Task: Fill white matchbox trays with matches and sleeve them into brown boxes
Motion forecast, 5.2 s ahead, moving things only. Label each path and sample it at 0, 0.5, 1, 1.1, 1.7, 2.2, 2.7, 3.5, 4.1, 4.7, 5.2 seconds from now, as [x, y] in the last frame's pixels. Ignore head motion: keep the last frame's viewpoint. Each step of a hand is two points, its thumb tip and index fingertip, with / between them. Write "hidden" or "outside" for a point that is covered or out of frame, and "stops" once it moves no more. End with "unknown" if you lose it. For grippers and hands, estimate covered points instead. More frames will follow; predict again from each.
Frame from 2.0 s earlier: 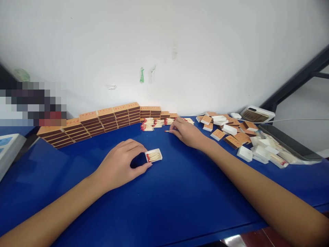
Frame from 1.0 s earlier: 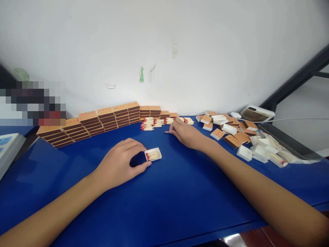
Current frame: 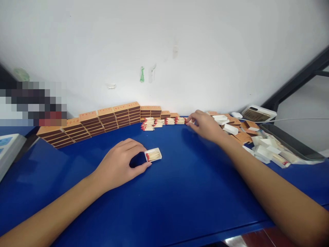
red-tipped matchstick: hidden hidden hidden hidden [190, 126] [158, 151] hidden hidden hidden hidden hidden
right hand: [188, 123]/[188, 123] [192, 123]/[191, 123] [192, 124]/[192, 126] [192, 124]/[192, 126] [191, 125]/[193, 128] [161, 151]/[162, 152] [157, 155]/[158, 155] [194, 124]/[192, 125] [192, 124]/[193, 126] [193, 125]/[194, 127] [192, 126]/[195, 128]

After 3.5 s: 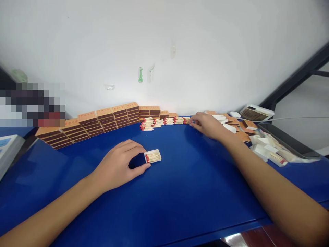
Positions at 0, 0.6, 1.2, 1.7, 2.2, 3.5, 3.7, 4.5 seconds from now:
red-tipped matchstick: hidden [190, 126] [191, 126] [191, 127] [169, 136] hidden hidden hidden
right hand: [193, 124]/[190, 125] [191, 124]/[191, 126] [191, 125]/[193, 127] [191, 126]/[193, 128] [171, 135]/[172, 138] [192, 124]/[190, 124] [191, 124]/[188, 124] [192, 124]/[192, 124]

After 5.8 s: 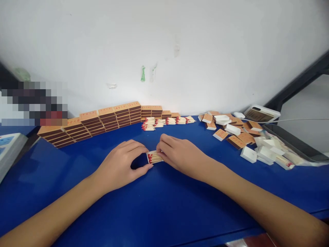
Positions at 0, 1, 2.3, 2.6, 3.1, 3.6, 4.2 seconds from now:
red-tipped matchstick: hidden hidden [161, 137] [152, 150] [153, 153] hidden hidden
right hand: [159, 151]/[160, 154] [165, 130]/[160, 128] [165, 135]/[166, 137] [157, 149]/[159, 151] [154, 152]/[157, 154] [151, 130]/[151, 130] [152, 131]/[153, 133]

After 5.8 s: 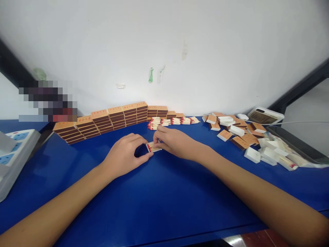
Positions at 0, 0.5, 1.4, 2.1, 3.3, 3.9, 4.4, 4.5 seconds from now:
red-tipped matchstick: hidden hidden [162, 131] [163, 135] [154, 147] hidden hidden hidden
right hand: [156, 145]/[157, 145] [161, 129]/[160, 127] [162, 130]/[162, 131] [165, 133]/[166, 134] [158, 147]/[159, 150] [166, 134]/[169, 134] [158, 131]/[160, 133] [158, 131]/[159, 132]

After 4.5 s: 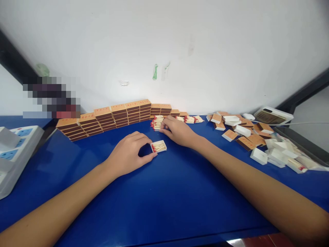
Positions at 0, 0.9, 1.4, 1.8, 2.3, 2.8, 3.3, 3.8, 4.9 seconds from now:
white matchbox tray with matches: [159, 147] [158, 146] [158, 145] [155, 142] [156, 143] stops
red-tipped matchstick: hidden [159, 130] [159, 131] [154, 138] hidden hidden hidden hidden hidden
red-tipped matchstick: hidden hidden hidden hidden hidden [159, 130] [154, 139] hidden hidden
left hand: [156, 153]/[154, 146] [155, 153]/[153, 146] [155, 152]/[153, 146] [153, 148]/[149, 142] [153, 149]/[150, 143] [153, 149]/[150, 143] [153, 148]/[149, 142] [153, 149]/[150, 143] [154, 150]/[151, 144]
right hand: [161, 130]/[162, 131] [162, 130]/[162, 131] [161, 130]/[163, 132] [158, 137]/[159, 139] [162, 128]/[162, 129] [162, 129]/[163, 130] [159, 136]/[161, 139] [161, 132]/[161, 134] [162, 129]/[164, 130]

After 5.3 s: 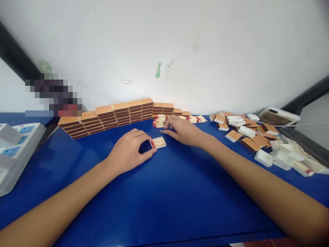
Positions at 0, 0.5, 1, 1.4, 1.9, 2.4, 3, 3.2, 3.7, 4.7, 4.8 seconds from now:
red-tipped matchstick: [163, 132] [159, 136] [157, 141] hidden hidden hidden hidden hidden hidden hidden hidden
red-tipped matchstick: hidden hidden hidden hidden hidden [161, 128] [161, 128] [158, 134] [156, 139] [157, 142] hidden
right hand: [166, 131]/[167, 131] [163, 134]/[164, 136] [160, 141]/[161, 142] [165, 128]/[164, 128] [166, 128]/[168, 128] [166, 127]/[167, 129] [165, 127]/[166, 129] [163, 132]/[164, 135] [161, 140]/[161, 142] stops

